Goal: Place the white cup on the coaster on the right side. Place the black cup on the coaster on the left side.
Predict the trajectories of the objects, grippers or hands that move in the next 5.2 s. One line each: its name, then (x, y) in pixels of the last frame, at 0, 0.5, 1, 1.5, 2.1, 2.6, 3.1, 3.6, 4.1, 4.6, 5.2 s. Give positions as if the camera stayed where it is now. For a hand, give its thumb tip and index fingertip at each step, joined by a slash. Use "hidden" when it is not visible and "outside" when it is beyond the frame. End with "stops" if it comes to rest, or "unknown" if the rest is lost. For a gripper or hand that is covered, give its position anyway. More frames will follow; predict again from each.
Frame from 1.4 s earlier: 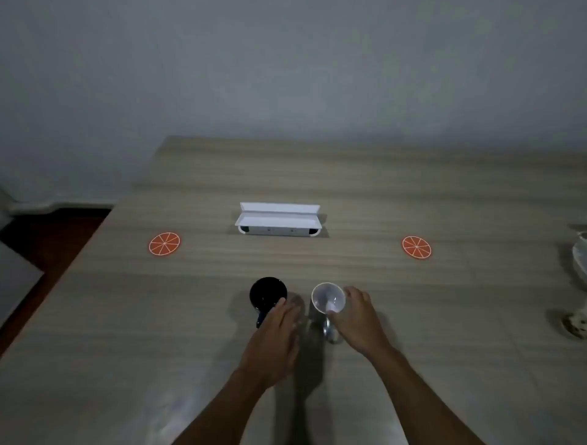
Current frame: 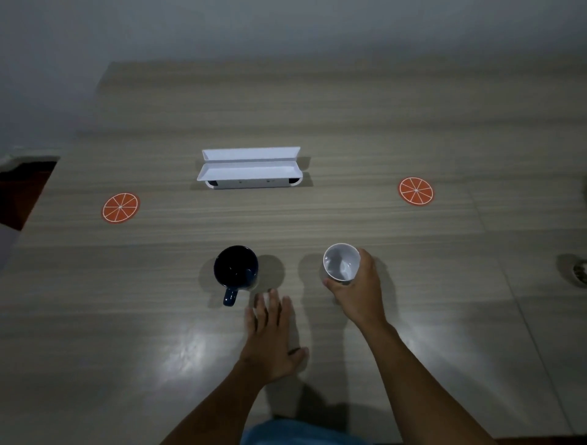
white cup: (340, 266) (376, 255) (395, 236) (414, 194) (424, 172) (428, 174) (432, 179) stops
left hand: (309, 347)/(283, 293) (346, 311)/(327, 262) (358, 293)/(338, 233) (359, 272)/(336, 235) (353, 264)/(335, 235) (353, 264)/(335, 235) (352, 265)/(336, 235) (353, 264)/(336, 234) (352, 263)/(335, 235) (354, 262)/(336, 234) (278, 334)/(272, 303)
right hand: (322, 279)/(352, 250) (357, 268)/(387, 240) (375, 247)/(407, 223) (393, 201)/(429, 186) (408, 175)/(439, 166) (410, 182)/(446, 170) (414, 189)/(453, 175) (411, 191)/(446, 176) (413, 190)/(447, 177) (409, 227)/(439, 216) (332, 315)/(339, 296)

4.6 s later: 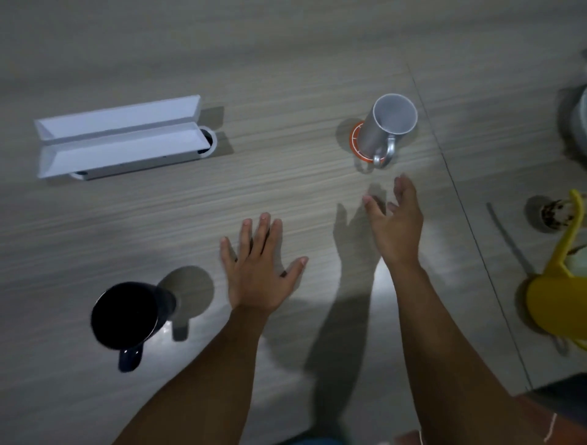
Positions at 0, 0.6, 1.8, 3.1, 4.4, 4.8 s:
black cup: (132, 316) (132, 316) (134, 316) outside outside outside
left hand: (301, 256)/(275, 220) (217, 369)/(204, 331) (144, 357)/(141, 364) outside outside outside
right hand: (365, 198)/(400, 176) (280, 333)/(287, 305) (210, 373)/(235, 315) (65, 317)/(95, 260) (73, 313)/(98, 259) (74, 313)/(98, 259)

